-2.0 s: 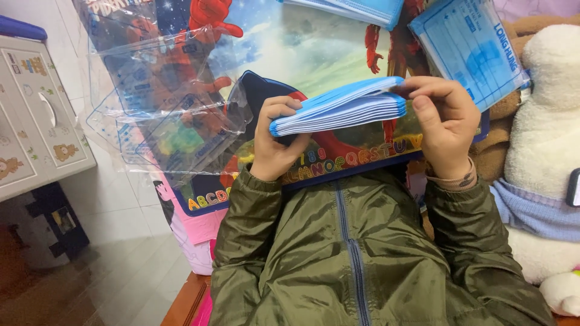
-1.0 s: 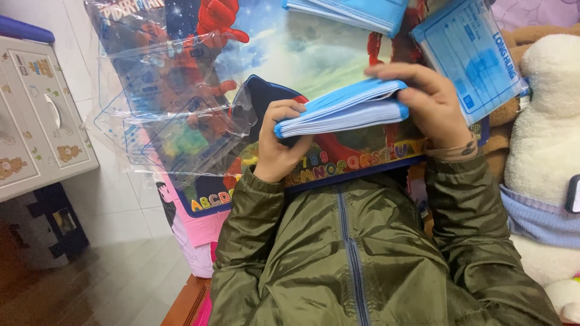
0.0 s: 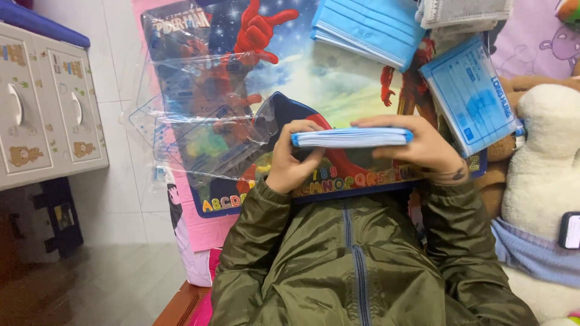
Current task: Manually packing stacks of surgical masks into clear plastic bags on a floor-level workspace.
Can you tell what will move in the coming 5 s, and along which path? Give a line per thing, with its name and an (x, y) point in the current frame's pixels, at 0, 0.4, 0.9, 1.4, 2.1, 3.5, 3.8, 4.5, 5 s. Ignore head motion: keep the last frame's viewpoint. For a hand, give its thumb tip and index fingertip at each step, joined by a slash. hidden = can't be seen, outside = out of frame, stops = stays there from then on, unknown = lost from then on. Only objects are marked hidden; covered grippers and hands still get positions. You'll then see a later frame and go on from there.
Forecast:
stack of blue surgical masks: (352, 138) (353, 119) (349, 113) (354, 106) (289, 122) (357, 105) (357, 118) (326, 119) (368, 117)
clear plastic mask bag: hidden hidden hidden (196, 77) (173, 53) (255, 54) (255, 50) (249, 64) (251, 78)
left hand: (329, 147)/(315, 133) (260, 131)/(232, 106) (258, 135)/(250, 136) (230, 103)/(221, 103) (207, 80)/(199, 81) (287, 84)/(285, 82) (282, 82)/(279, 83) (317, 107)/(301, 76) (305, 94)/(296, 87)
right hand: (368, 156)/(358, 127) (368, 140)/(375, 120) (372, 134)/(377, 115) (376, 127)/(384, 105) (307, 126)/(290, 99) (375, 128)/(396, 103) (383, 140)/(393, 116) (359, 139)/(357, 121) (372, 95)/(384, 95)

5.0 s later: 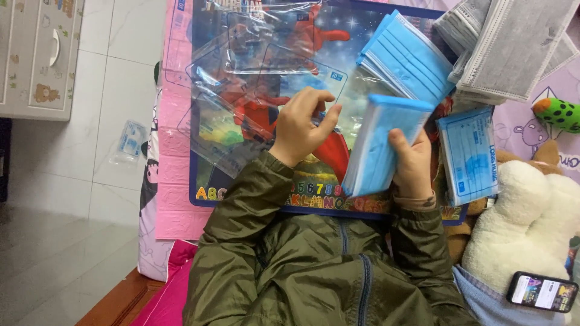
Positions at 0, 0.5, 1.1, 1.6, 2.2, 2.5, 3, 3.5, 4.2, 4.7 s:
stack of blue surgical masks: (382, 145) (378, 157) (368, 158) (367, 150) (359, 142) (371, 154) (365, 148) (370, 136) (369, 147) (366, 147)
clear plastic mask bag: (295, 77) (295, 70) (335, 71) (350, 55) (358, 44) (357, 37) (371, 54) stops
left hand: (341, 107)/(335, 98) (338, 109)/(337, 102) (355, 109)/(358, 110) (360, 108)/(366, 108) (351, 103)/(330, 56) (350, 95)/(350, 68) (355, 116)/(345, 70) (381, 111)/(379, 94) (387, 128)/(370, 117) (377, 128)/(363, 125)
right hand: (393, 127)/(401, 129) (377, 145)/(392, 138) (367, 139)/(377, 128) (379, 133)/(394, 100) (364, 122)/(385, 96) (374, 136)/(387, 114) (376, 130)/(399, 102) (381, 118)/(410, 90) (405, 125)/(413, 101) (401, 117)/(407, 109)

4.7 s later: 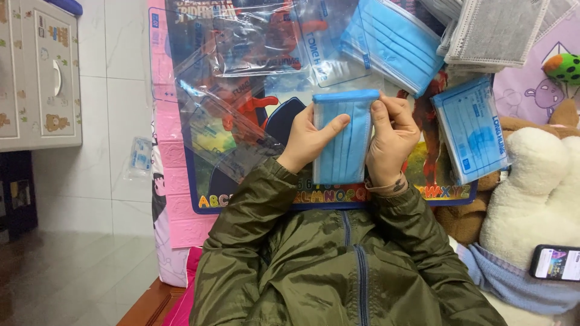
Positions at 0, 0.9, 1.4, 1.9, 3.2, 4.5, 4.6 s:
stack of blue surgical masks: (343, 137) (336, 139) (341, 139) (335, 130) (348, 89) (345, 67) (350, 64)
clear plastic mask bag: (335, 47) (333, 48) (339, 49) (335, 56) (347, 68) (344, 62) (350, 61)
left hand: (350, 117)/(339, 115) (336, 105)/(325, 106) (343, 111)/(330, 107) (334, 99)/(319, 104) (323, 108)/(336, 100) (334, 116)/(327, 122) (340, 122)/(330, 129)
right hand: (373, 102)/(378, 94) (383, 103)/(383, 101) (378, 102)/(379, 104) (368, 118)/(363, 117) (375, 133)/(367, 120) (346, 126)/(351, 117) (345, 124)/(351, 118)

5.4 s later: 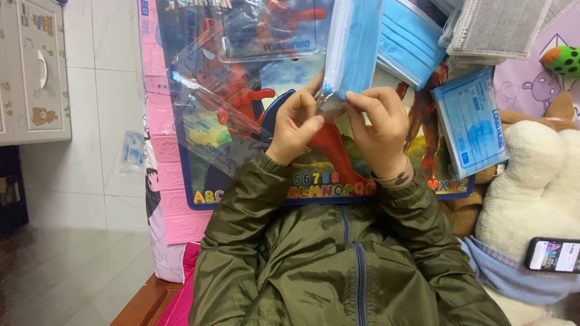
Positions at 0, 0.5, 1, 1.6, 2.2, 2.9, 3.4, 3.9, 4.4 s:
stack of blue surgical masks: (353, 43) (356, 47) (319, 49) (320, 52) (324, 55) (300, 42) (319, 51) stops
clear plastic mask bag: (352, 47) (355, 50) (320, 55) (322, 56) (325, 59) (302, 47) (321, 56) stops
left hand: (324, 117)/(313, 121) (324, 111)/(309, 64) (321, 101)/(314, 61) (322, 103)/(315, 67) (326, 105)/(322, 68) (310, 92)/(294, 55) (326, 103)/(317, 64) (322, 100)/(312, 62) (322, 96)/(311, 60)
right hand: (348, 97)/(347, 92) (353, 94)/(337, 94) (384, 98)/(384, 98) (358, 129)/(355, 111) (338, 125)/(334, 123) (362, 123)/(367, 118) (341, 118)/(348, 123) (346, 120)/(346, 124) (350, 127)/(352, 132)

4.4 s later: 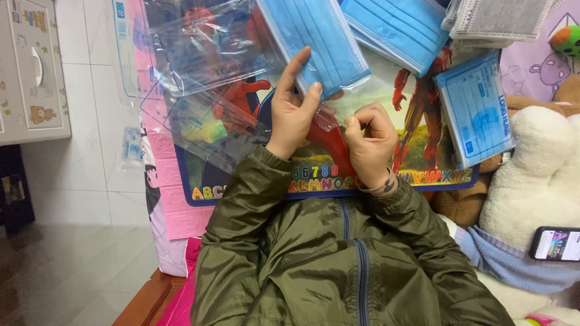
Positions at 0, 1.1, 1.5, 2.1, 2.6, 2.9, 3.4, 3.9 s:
stack of blue surgical masks: (314, 41) (309, 41) (319, 46) (336, 75) (333, 86) (329, 84) (328, 72) (328, 71)
clear plastic mask bag: (316, 47) (312, 47) (321, 51) (337, 79) (334, 89) (330, 88) (329, 78) (329, 75)
left hand: (320, 89)/(307, 51) (320, 94)/(303, 53) (324, 99)/(313, 56) (297, 84)/(287, 44) (314, 85)/(314, 67) (313, 81)/(312, 69) (324, 90)/(316, 82) (309, 105)/(275, 57)
right hand: (349, 121)/(351, 126) (368, 106)/(372, 110) (426, 89)/(403, 86) (373, 118)/(371, 88) (365, 126)/(367, 104) (366, 118)/(363, 108) (397, 108)/(401, 86) (356, 128)/(361, 128)

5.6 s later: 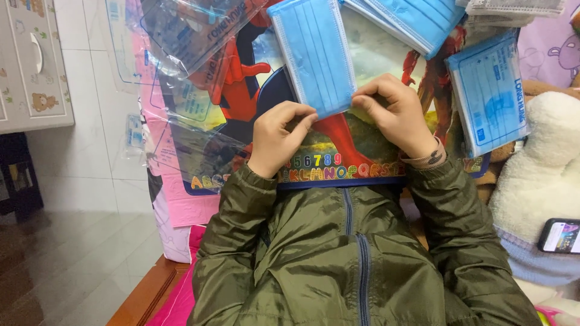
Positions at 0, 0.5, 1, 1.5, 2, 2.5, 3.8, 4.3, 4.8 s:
stack of blue surgical masks: (314, 56) (314, 57) (310, 55) (310, 53) (314, 55) (304, 48) (318, 53) (316, 99) (332, 88)
clear plastic mask bag: (314, 56) (314, 57) (310, 55) (310, 53) (314, 55) (304, 48) (318, 53) (316, 99) (332, 88)
left hand: (314, 116)/(317, 114) (308, 108)/(307, 99) (305, 107)/(306, 97) (306, 106)/(302, 96) (309, 108)/(303, 108) (300, 97)/(302, 109) (302, 110)/(295, 98) (268, 91)/(271, 72) (302, 131)/(295, 121)
right hand: (355, 98)/(355, 95) (354, 78)/(356, 83) (351, 92)/(357, 86) (348, 88)/(357, 68) (353, 78)/(355, 73) (223, 156)/(219, 124) (331, 81)/(350, 67) (364, 104)/(360, 81) (411, 109)/(391, 68)

